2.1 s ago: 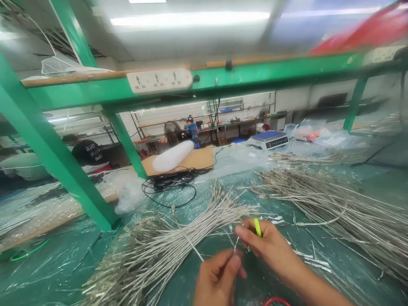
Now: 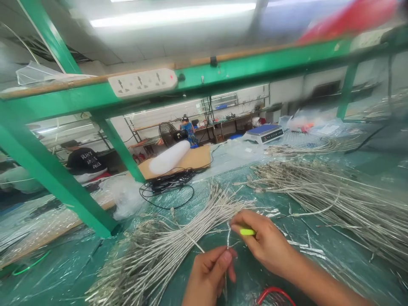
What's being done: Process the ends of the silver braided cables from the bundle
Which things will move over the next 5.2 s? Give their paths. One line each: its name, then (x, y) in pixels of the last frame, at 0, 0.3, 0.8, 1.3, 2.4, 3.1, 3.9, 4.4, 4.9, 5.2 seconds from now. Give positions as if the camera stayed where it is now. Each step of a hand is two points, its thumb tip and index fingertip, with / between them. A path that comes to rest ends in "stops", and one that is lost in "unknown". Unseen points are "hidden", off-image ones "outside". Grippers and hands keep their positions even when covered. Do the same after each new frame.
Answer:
neon green craft knife: (245, 231) (275, 225) (259, 236) (258, 238) (260, 239) (258, 233) (257, 227) (256, 231) (263, 228) (272, 230)
silver braided cable: (228, 252) (220, 248) (219, 248) (221, 249) (222, 250) (222, 250) (221, 253) (224, 254) (218, 249) (220, 251)
left hand: (231, 249)/(239, 265) (224, 243)/(230, 252) (222, 243)/(227, 269) (226, 245)/(233, 259) (227, 246)/(234, 256) (225, 246)/(231, 251) (222, 247)/(231, 251) (225, 249)/(232, 271) (219, 244)/(227, 242) (223, 246)/(229, 244)
right hand: (237, 228)/(235, 234) (253, 210)/(239, 213) (233, 224)/(234, 250) (232, 226)/(236, 250) (233, 224)/(237, 250) (232, 223)/(232, 245) (232, 221)/(232, 238) (231, 224)/(232, 243) (236, 220)/(235, 238) (247, 213)/(240, 228)

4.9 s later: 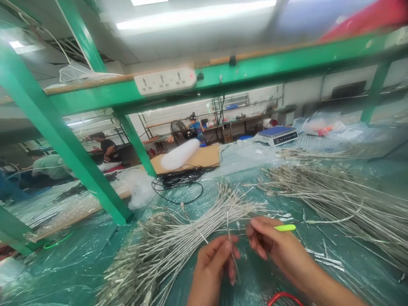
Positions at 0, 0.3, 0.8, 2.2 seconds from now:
neon green craft knife: (278, 229) (288, 231) (266, 240) (270, 230)
silver braided cable: (230, 245) (232, 247) (238, 251) (240, 253)
left hand: (231, 240)/(239, 239) (235, 243)/(240, 242) (242, 248)/(243, 253) (241, 252)/(249, 260)
right hand: (250, 218)/(248, 236) (262, 212)/(253, 226) (237, 240)/(241, 249) (242, 241)/(244, 247)

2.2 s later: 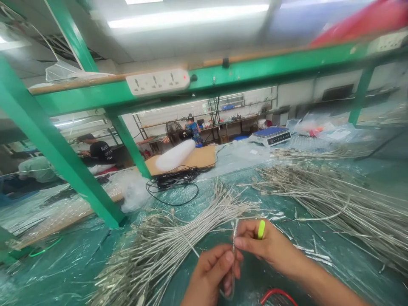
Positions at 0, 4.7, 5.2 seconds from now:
neon green craft knife: (261, 229) (247, 213) (249, 219)
right hand: (234, 241)/(237, 247) (247, 220)/(251, 220) (246, 224)/(251, 225)

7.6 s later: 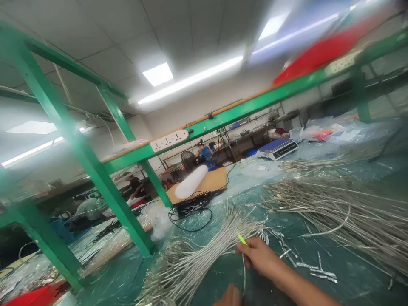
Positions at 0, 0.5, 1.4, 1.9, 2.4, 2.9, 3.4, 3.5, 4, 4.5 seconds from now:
neon green craft knife: (244, 241) (236, 284) (251, 235) (257, 229) (252, 247) (264, 229) (248, 256) (248, 256) (250, 255) (249, 259)
silver braided cable: (245, 274) (232, 270) (241, 268) (235, 269) (233, 269) (234, 268) (232, 271) (233, 272) (234, 274) (233, 276)
right hand: (238, 242)/(239, 257) (237, 293)/(247, 298) (241, 241)/(240, 233) (249, 219)/(245, 234) (235, 240)/(234, 246) (248, 222)/(249, 226) (236, 252)/(227, 249) (236, 252)/(227, 249) (237, 249)/(231, 251) (237, 255)/(227, 253)

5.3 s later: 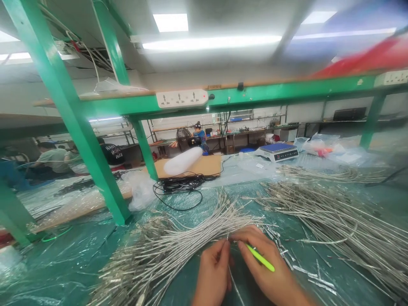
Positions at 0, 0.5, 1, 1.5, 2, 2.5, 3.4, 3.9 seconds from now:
neon green craft knife: (256, 255) (256, 259) (252, 263) (254, 261) (254, 257) (260, 245) (260, 256) (257, 260)
left hand: (232, 241)/(235, 258) (230, 240)/(236, 256) (230, 240)/(233, 257) (230, 240)/(232, 260) (231, 240)/(232, 262) (228, 239)/(234, 252) (228, 239)/(234, 244) (229, 239)/(232, 254)
right hand: (241, 244)/(231, 240) (240, 249)/(230, 249) (238, 254)/(227, 252) (240, 253)/(229, 252) (238, 253)/(225, 244) (248, 236)/(239, 228) (242, 247)/(231, 240) (240, 252)/(228, 247)

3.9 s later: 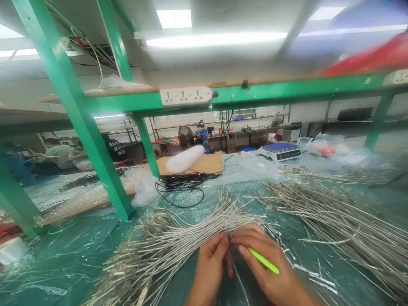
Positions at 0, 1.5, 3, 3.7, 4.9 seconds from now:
left hand: (231, 236)/(233, 250) (233, 236)/(233, 256) (234, 238)/(235, 258) (233, 237)/(234, 254) (230, 236)/(232, 254)

